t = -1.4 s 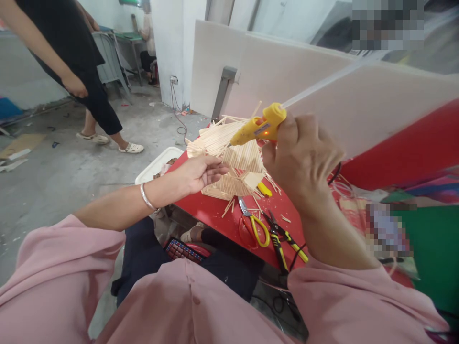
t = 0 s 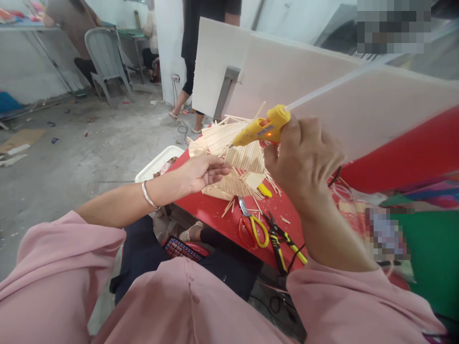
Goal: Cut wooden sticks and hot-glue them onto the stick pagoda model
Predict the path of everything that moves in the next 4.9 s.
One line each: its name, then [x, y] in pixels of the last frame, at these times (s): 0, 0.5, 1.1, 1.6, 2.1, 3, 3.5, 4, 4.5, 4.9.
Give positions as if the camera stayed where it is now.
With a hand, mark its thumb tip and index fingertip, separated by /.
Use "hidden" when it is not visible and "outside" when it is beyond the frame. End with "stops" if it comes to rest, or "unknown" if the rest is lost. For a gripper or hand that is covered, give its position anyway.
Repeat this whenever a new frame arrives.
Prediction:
yellow hot glue gun: [265, 127] [269, 125] [268, 127] [339, 190] [304, 209] [305, 218] stops
short wooden stick: hidden hidden hidden hidden hidden hidden hidden hidden [292, 194] [229, 184]
left hand: [222, 163]/[228, 160] [222, 161]/[226, 159] [212, 164]/[219, 163] [249, 240]/[240, 242] [263, 230]/[254, 232] [261, 227]/[253, 229] [244, 222]/[238, 223] [261, 227]/[252, 231] [261, 215]/[254, 217] [234, 186]/[228, 189]
right hand: [272, 144]/[277, 116] [276, 140]/[284, 117] [271, 145]/[282, 121] [322, 206]/[340, 201] [302, 217]/[301, 215] [293, 204]/[289, 201] unknown

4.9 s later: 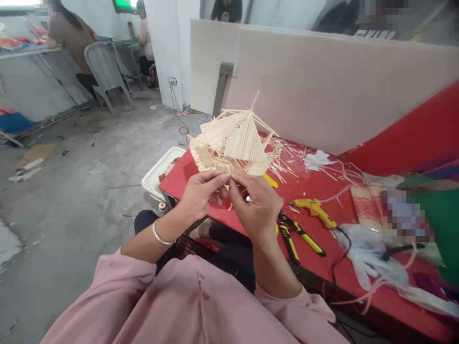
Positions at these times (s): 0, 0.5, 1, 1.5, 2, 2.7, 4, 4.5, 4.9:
scissors with red and yellow handles: [266, 211] [266, 211] [266, 211] [266, 211] [270, 207] [289, 230] [278, 231] [276, 232] [274, 234]
short wooden stick: [229, 175] [213, 168] [216, 157] [253, 205] [259, 214] [261, 210] [258, 207] stops
left hand: [234, 175]/[229, 180] [216, 161]/[210, 165] [219, 164]/[213, 165] [264, 211]/[252, 211] [263, 214]/[253, 211] [268, 213]/[257, 211] [263, 211]/[261, 214] [261, 212]/[256, 218] [263, 211]/[258, 217]
right hand: [232, 182]/[223, 178] [223, 181]/[220, 175] [226, 182]/[223, 178] [284, 231]/[290, 221] [256, 222]/[260, 211] [264, 240]/[275, 224] [259, 238]/[267, 223] [259, 239]/[264, 225] [259, 238]/[262, 228]

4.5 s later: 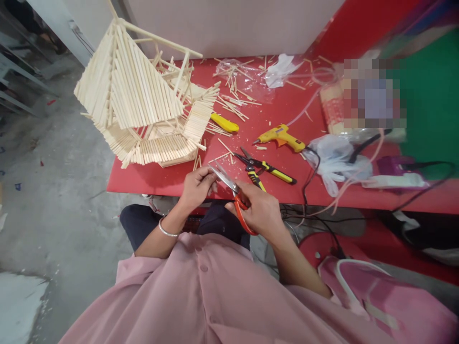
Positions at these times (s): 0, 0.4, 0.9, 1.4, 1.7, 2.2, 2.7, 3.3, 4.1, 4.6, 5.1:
scissors with red and yellow handles: [237, 191] [236, 192] [218, 170] [222, 169] stops
short wooden stick: [213, 170] [213, 168] [202, 177] [158, 182] [106, 165] [127, 132] [130, 128] [113, 138] [210, 173] [219, 174] [249, 197]
left hand: [219, 173]/[217, 181] [221, 172]/[218, 180] [203, 178]/[203, 179] [156, 188]/[169, 192] [106, 163]/[117, 171] [129, 131]/[125, 138] [131, 126]/[130, 133] [119, 145]/[114, 153] [213, 175]/[209, 176] [228, 176]/[222, 181] [254, 198]/[244, 202]
right hand: [227, 201]/[232, 181] [226, 200]/[231, 185] [220, 178]/[221, 168] [172, 190]/[158, 194] [149, 193]/[132, 197] [178, 179]/[168, 179] [187, 181]/[179, 180] [203, 184]/[198, 182] [230, 181]/[229, 178] [337, 140]/[339, 134] [375, 132]/[347, 136]

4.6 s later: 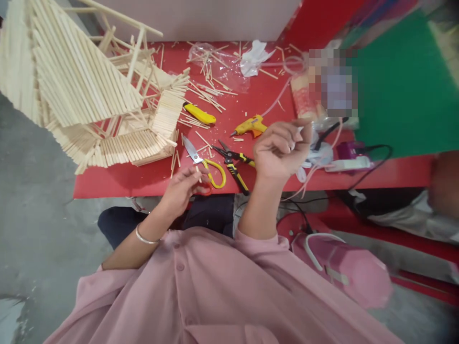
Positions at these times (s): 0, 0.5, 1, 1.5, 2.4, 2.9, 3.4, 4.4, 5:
short wooden stick: [197, 170] [227, 192] [179, 160] [171, 164] [197, 155] [207, 98] [207, 102] [202, 105] [211, 111]
clear plastic wrapper: [211, 57] [211, 57] [211, 57] [211, 57] [211, 57] [211, 57] [211, 56] [212, 46] [212, 46]
left hand: [206, 172]/[201, 177] [231, 193]/[223, 197] [185, 165]/[182, 167] [174, 166]/[173, 168] [203, 157]/[197, 161] [212, 100]/[209, 106] [213, 102]/[208, 112] [207, 104]/[203, 111] [219, 109]/[210, 117]
right hand: [305, 130]/[306, 123] [336, 121]/[312, 125] [244, 146]/[242, 144] [191, 167]/[192, 162] [228, 164]/[221, 163] [232, 91]/[228, 93] [222, 86]/[219, 88] unknown

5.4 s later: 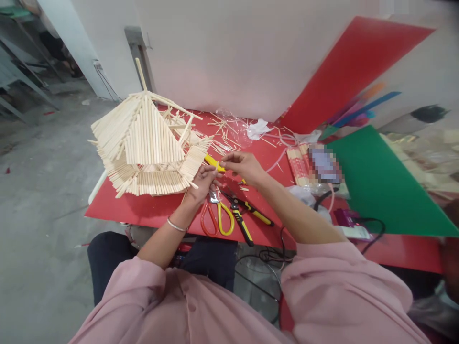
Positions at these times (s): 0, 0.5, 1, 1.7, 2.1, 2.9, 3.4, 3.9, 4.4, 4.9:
short wooden stick: hidden hidden hidden [217, 181] [216, 182] [191, 212] [131, 173] [132, 161] stops
left hand: [221, 169]/[214, 169] [218, 164]/[213, 168] [217, 163]/[212, 168] [221, 185]/[217, 187] [209, 187]/[206, 190] [188, 221]/[191, 222] [129, 173]/[125, 176] [134, 162]/[128, 167] stops
right hand: [220, 164]/[220, 162] [226, 151]/[226, 151] [223, 140]/[221, 140] [217, 185]/[216, 185] [213, 186]/[216, 188] [193, 214]/[188, 214] [147, 229]/[139, 227] [148, 188]/[134, 170] [138, 174]/[130, 154] [147, 175]/[128, 154]

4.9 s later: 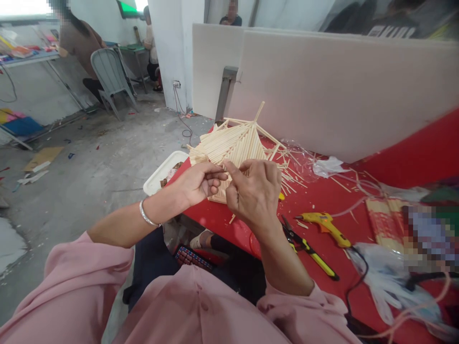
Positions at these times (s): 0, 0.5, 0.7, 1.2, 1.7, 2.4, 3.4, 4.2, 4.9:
scissors with red and yellow handles: [273, 224] [273, 224] [273, 224] [273, 224] [273, 224] [273, 229] [266, 226] [276, 256] [274, 258]
short wooden stick: [224, 166] [222, 166] [222, 165] [223, 169] [272, 234] [281, 238] [263, 230] [261, 228] [258, 227]
left hand: [222, 169]/[223, 170] [224, 168]/[223, 172] [224, 169]/[224, 172] [223, 169]/[222, 172] [275, 242]/[261, 244] [287, 242]/[278, 238] [269, 230]/[262, 232] [268, 231]/[263, 234] [266, 233]/[257, 239]
right hand: [233, 181]/[224, 161] [233, 182]/[225, 162] [233, 182]/[225, 163] [232, 184]/[225, 163] [267, 234]/[259, 223] [281, 244]/[277, 230] [263, 243]/[268, 227] [266, 264]/[271, 242] [263, 269]/[267, 248]

